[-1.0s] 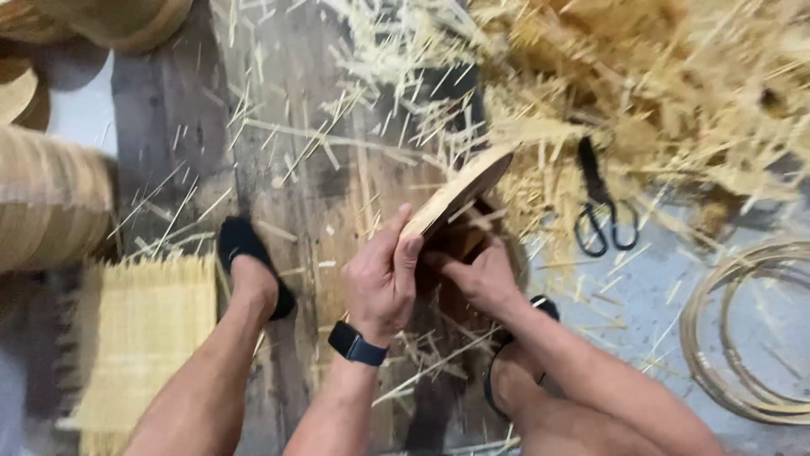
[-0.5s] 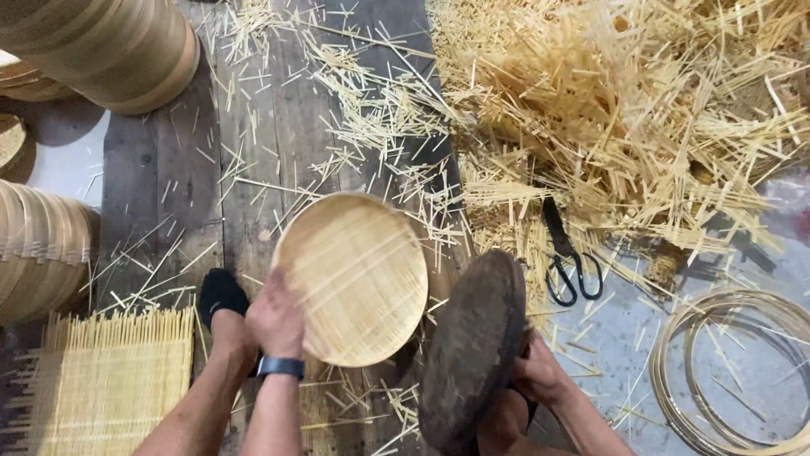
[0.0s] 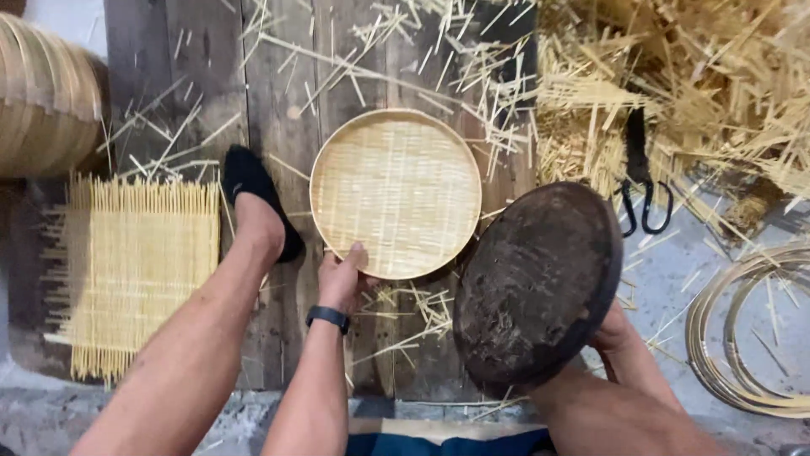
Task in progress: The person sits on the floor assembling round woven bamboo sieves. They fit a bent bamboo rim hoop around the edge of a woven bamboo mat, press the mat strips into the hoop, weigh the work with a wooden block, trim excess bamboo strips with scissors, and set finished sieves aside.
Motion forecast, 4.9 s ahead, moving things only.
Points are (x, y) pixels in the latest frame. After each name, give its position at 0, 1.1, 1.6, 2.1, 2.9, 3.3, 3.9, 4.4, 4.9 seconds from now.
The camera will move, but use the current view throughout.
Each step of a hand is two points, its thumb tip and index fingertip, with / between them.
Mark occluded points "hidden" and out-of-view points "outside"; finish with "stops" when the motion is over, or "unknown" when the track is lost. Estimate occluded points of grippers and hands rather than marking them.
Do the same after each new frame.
round woven bamboo sieve: (395, 194) outside stops
dark round wooden block: (538, 285) (544, 238) (479, 214) (475, 225) (475, 225) (475, 225) (475, 225) hidden hidden
square woven bamboo mat: (139, 272) (139, 272) (139, 272) (162, 255) (183, 267) (185, 279) (212, 299) (458, 234) (463, 239)
left hand: (360, 243)/(358, 244) (352, 135)/(339, 105) (252, 259)/(234, 244) (201, 271)/(198, 275) (234, 306)/(198, 295) (458, 259)/(462, 209) (467, 271)/(511, 240) (416, 325)/(433, 302) (368, 246)/(356, 231)
right hand: (566, 309)/(551, 287) (545, 202)/(523, 195) (555, 257)/(541, 248) (566, 301)/(551, 293) (570, 341)/(552, 336) (540, 361)/(524, 354) (560, 324)/(538, 318) (556, 269)/(553, 252) (558, 277)/(561, 259)

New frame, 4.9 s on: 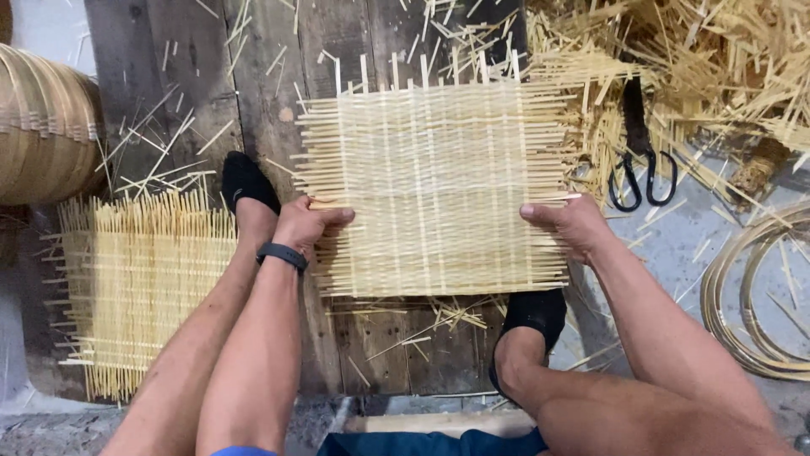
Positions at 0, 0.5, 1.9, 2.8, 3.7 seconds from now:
bamboo rim hoop: hidden hidden outside (475, 153) (458, 151)
left hand: (349, 208)/(336, 199) (418, 255)/(431, 189) (549, 167)/(541, 183) (314, 162)/(335, 171) (321, 163)/(341, 188)
right hand: (525, 211)/(526, 197) (517, 201)/(523, 188) outside (652, 135)/(635, 94) (637, 192)/(596, 251)

